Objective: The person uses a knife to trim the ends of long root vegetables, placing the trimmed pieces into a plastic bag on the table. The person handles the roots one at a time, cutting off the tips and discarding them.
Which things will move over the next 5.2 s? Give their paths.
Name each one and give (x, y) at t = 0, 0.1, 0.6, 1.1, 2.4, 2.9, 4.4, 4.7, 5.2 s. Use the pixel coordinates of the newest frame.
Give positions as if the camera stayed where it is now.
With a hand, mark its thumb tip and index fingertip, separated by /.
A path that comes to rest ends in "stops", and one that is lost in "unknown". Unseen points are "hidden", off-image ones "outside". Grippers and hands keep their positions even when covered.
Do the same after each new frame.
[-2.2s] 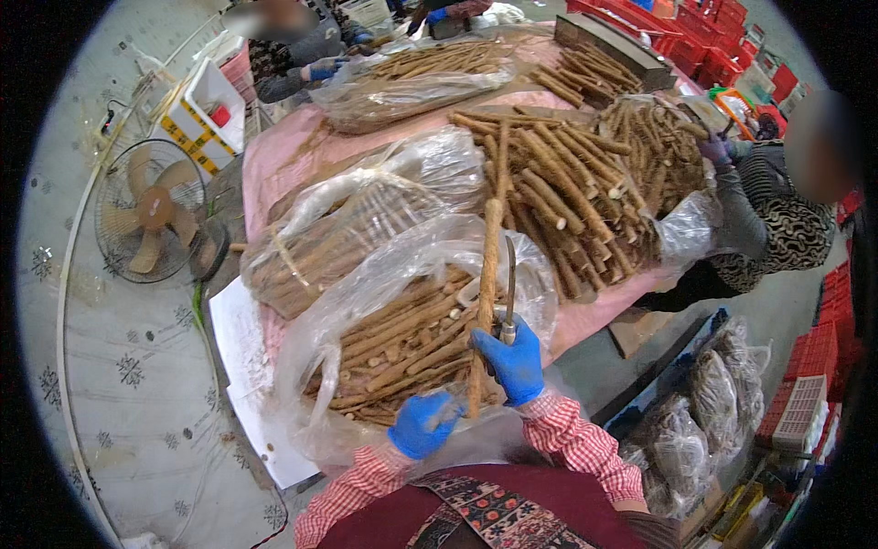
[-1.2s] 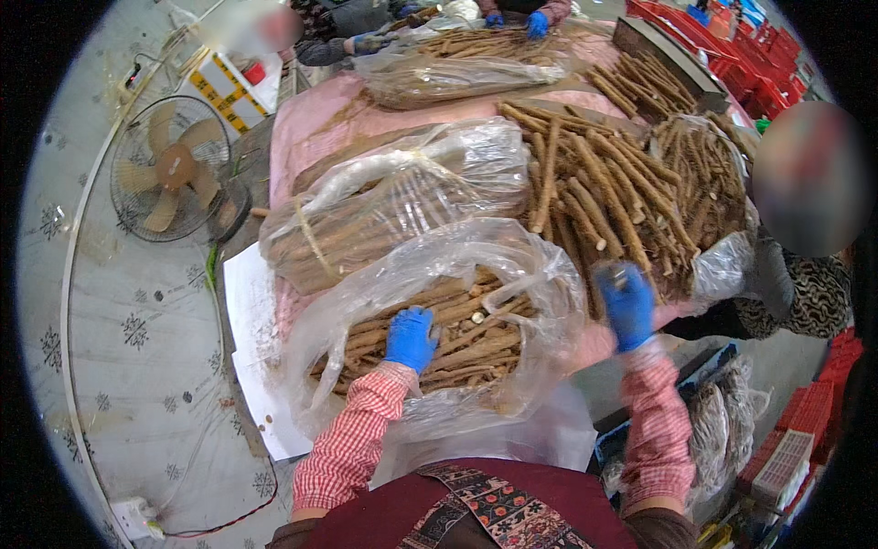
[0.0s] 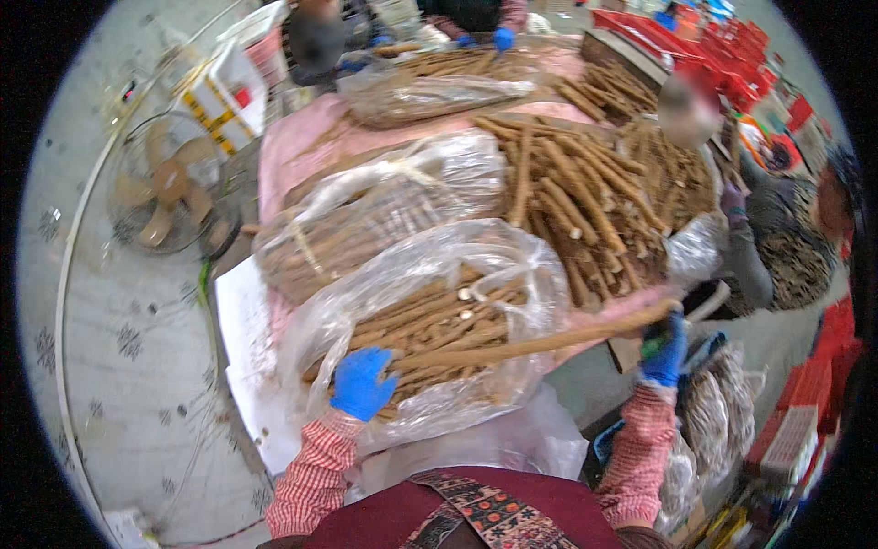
curved knife: (693, 314) (686, 323) (672, 298) (537, 355) (480, 364) (514, 396) (513, 324) (522, 367) (479, 399)
long tapered brown root: (501, 351) (496, 353) (477, 352) (365, 416) (373, 431) (362, 342) (388, 395) (387, 383) (417, 374)
left hand: (398, 376)/(397, 355) (390, 376)/(385, 354) (308, 378)/(299, 366) (483, 445)/(500, 421) (443, 424)/(442, 398) (360, 359)/(375, 341) (394, 408)/(397, 380) (418, 383)/(439, 355) (410, 396)/(402, 373)
right hand: (674, 311)/(667, 301) (677, 317)/(672, 306) (678, 288)/(669, 278) (548, 325)/(534, 318) (471, 398)/(462, 399) (503, 396)/(492, 398) (499, 352)/(502, 362) (524, 348)/(515, 349) (467, 405)/(478, 398)

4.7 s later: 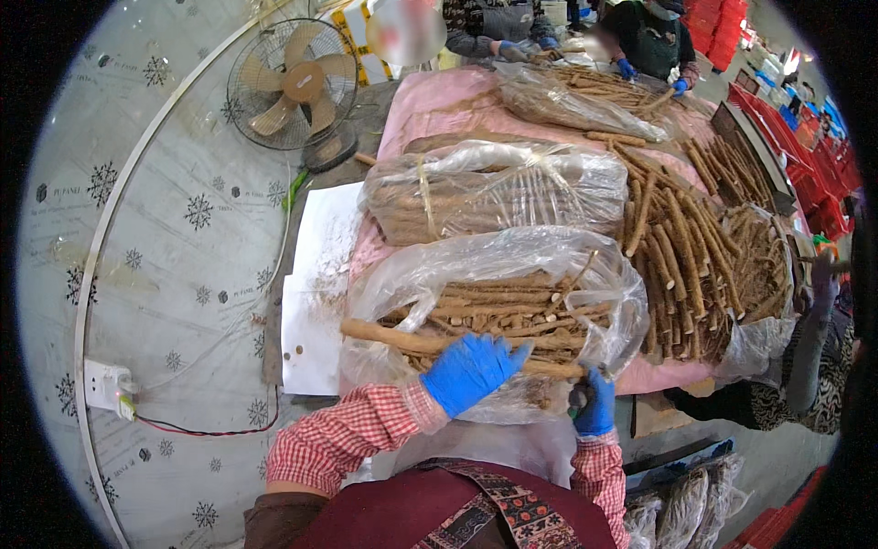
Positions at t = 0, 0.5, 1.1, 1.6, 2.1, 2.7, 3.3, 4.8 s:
curved knife: (582, 384) (533, 398) (501, 370) (580, 379) (622, 332) (732, 288) hidden (594, 336)
long tapered brown root: (460, 351) (488, 354) (484, 359) (535, 310) (571, 330) (723, 255) (703, 232) hidden
left hand: (493, 361)/(526, 342) (472, 372)/(475, 347) (482, 371)/(476, 349) (558, 329)/(565, 309) (600, 296)/(598, 296) (569, 295)/(567, 291) (477, 310)/(468, 294) (485, 383)/(482, 354)
right hand: (591, 368)/(582, 365) (522, 400)/(532, 398) (497, 391)/(510, 393) (560, 399)/(557, 404) (586, 356)/(585, 343) (715, 297)/(728, 292) (722, 263)/(731, 256) (549, 352)/(550, 350)

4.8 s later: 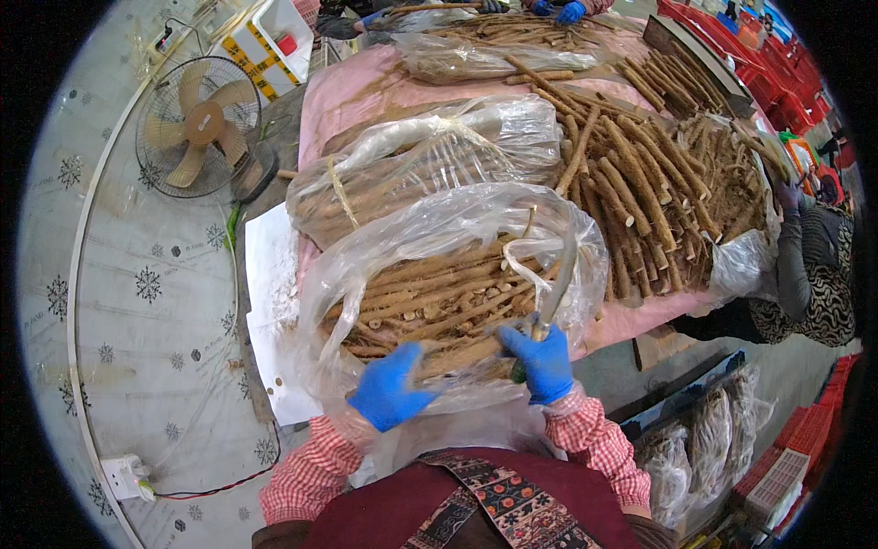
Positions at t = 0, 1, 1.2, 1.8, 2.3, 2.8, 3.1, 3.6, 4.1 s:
curved knife: (551, 302) (531, 351) (514, 319) (532, 340) (503, 357) (513, 316) (518, 327) (705, 207) (553, 303)
short brown root: (446, 361) (420, 386) (397, 355) (404, 349) (394, 347) (384, 347) (413, 341) (681, 163) hidden
left hand: (443, 378)/(433, 347) (443, 391)/(437, 364) (400, 330)/(414, 320) (423, 341)/(436, 334) (389, 338)/(403, 327) (370, 341)/(391, 334) (447, 342)/(456, 331) (456, 354)/(446, 337) (439, 298)/(427, 303)
right hand: (503, 331)/(505, 327) (515, 356)/(528, 352) (496, 352)/(501, 359) (486, 373)/(495, 359) (485, 358)/(503, 361) (497, 342)/(508, 339) (497, 363)/(494, 364) (699, 215)/(705, 206) (547, 315)/(553, 307)

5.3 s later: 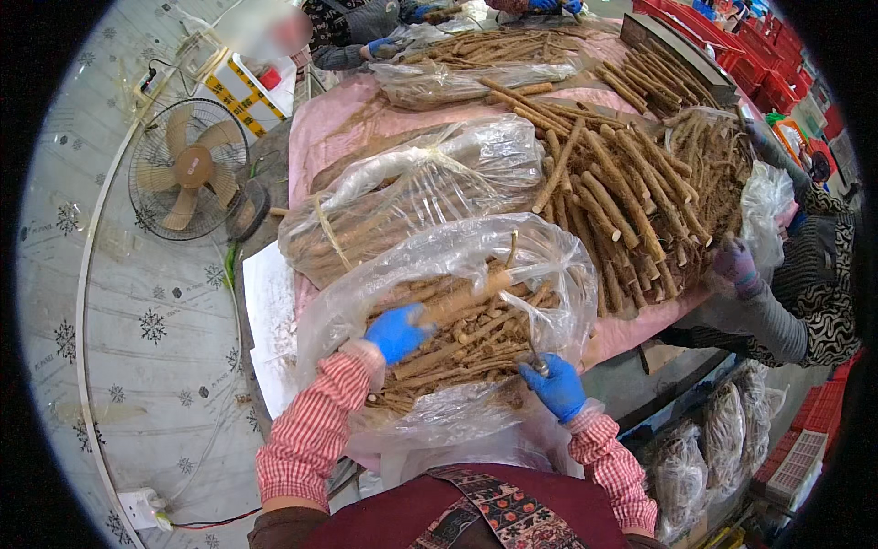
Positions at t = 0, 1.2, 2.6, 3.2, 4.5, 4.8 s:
curved knife: (535, 350) (533, 375) (434, 391) (558, 385) (529, 405) (680, 322)
thick knobby brown root: (432, 313) (404, 393) (279, 361) (385, 373) (411, 366) (540, 272)
left hand: (432, 327)/(425, 310) (377, 420)/(360, 377) (208, 303)/(237, 276) (356, 371)/(368, 359) (409, 365)/(421, 350) (484, 385)/(491, 359)
right hand: (520, 367)/(523, 365) (534, 339)/(526, 346) (431, 434)/(437, 428) (509, 383)/(521, 378) (533, 377)/(527, 386) (656, 320)/(639, 326)

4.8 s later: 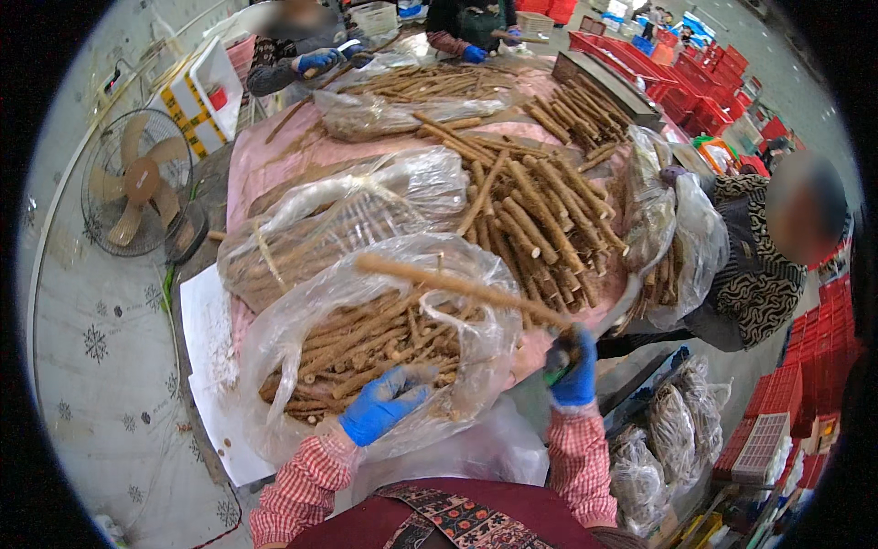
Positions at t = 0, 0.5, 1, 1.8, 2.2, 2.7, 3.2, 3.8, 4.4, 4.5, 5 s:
curved knife: (604, 323) (605, 241) (507, 368) (377, 469) (339, 458) (350, 381) (418, 386) (437, 422) (492, 364) (492, 365) (480, 374)
thick knobby brown root: (466, 288) (567, 211) hidden hidden hidden hidden hidden hidden hidden hidden hidden
thin tapered brown root: hidden hidden hidden hidden hidden hidden hidden hidden (375, 376) (375, 374) (348, 380)
open clear plastic bag of roots: (377, 346) (377, 346) (392, 347) (392, 359) (371, 376) (387, 367) stops
crumpled plastic bag of long roots: (633, 208) (633, 208) (633, 208) (633, 208) (633, 208) (326, 227) (330, 228) (354, 220) stops
left hand: (421, 394)/(426, 370) (390, 409)/(381, 383) (340, 297)/(328, 263) (343, 394)/(332, 349) (294, 424)/(292, 391) (340, 280)/(304, 219) (318, 360)/(311, 343) (373, 368)/(371, 357) (354, 400)/(344, 379) (351, 398)/(340, 377) (276, 379)/(261, 354)
right hand: (580, 324)/(564, 331) (598, 252)/(615, 241) (510, 369)/(521, 355) (390, 483)/(386, 459) (353, 486)/(359, 465) (343, 424)/(348, 411) (403, 420)/(403, 395) (440, 433)/(448, 427) (485, 374)/(498, 366) (485, 377)/(497, 368) (472, 384)/(485, 381)

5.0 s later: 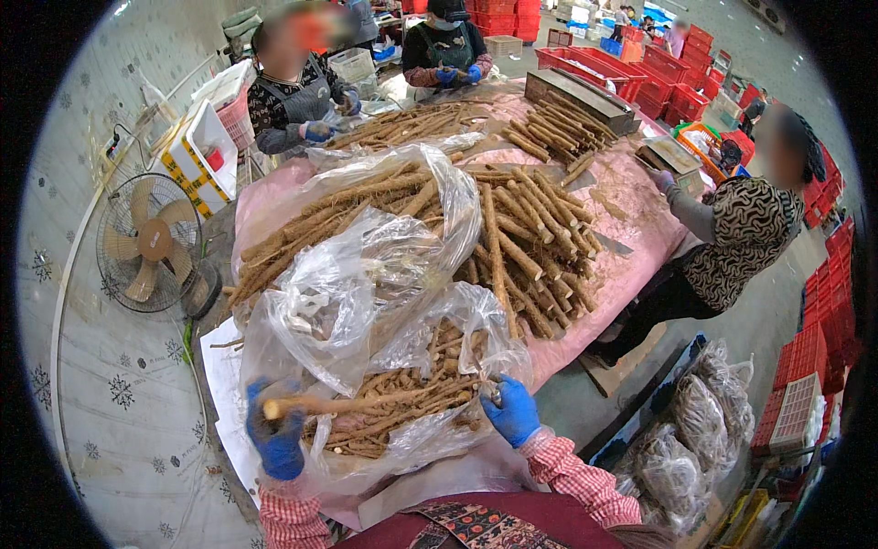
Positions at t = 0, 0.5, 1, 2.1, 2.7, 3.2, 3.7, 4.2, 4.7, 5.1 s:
curved knife: (490, 388) (493, 392) (489, 387) (431, 405) (503, 383) (444, 420) (481, 386) (603, 231) (477, 368) (451, 412)
thin tapered brown root: (364, 402) (369, 389) (401, 415) (297, 397) (377, 420) (388, 420) (401, 421) (569, 204) hidden hidden
left hand: (299, 406)/(284, 386) (304, 390)/(305, 377) (423, 425)/(415, 406) (251, 341)/(275, 325) (344, 426)/(349, 416) (355, 436)/(363, 426) (407, 420)/(409, 408) (452, 448)/(428, 412) (473, 470)/(479, 454) (471, 474)/(470, 460)
right hand: (483, 399)/(495, 395) (485, 406)/(496, 395) (474, 401)/(483, 400) (423, 433)/(417, 431) (485, 397)/(492, 383) (431, 428)/(440, 430) (465, 416)/(464, 425) (594, 233)/(598, 221) (470, 375)/(471, 369) (441, 419)/(453, 413)

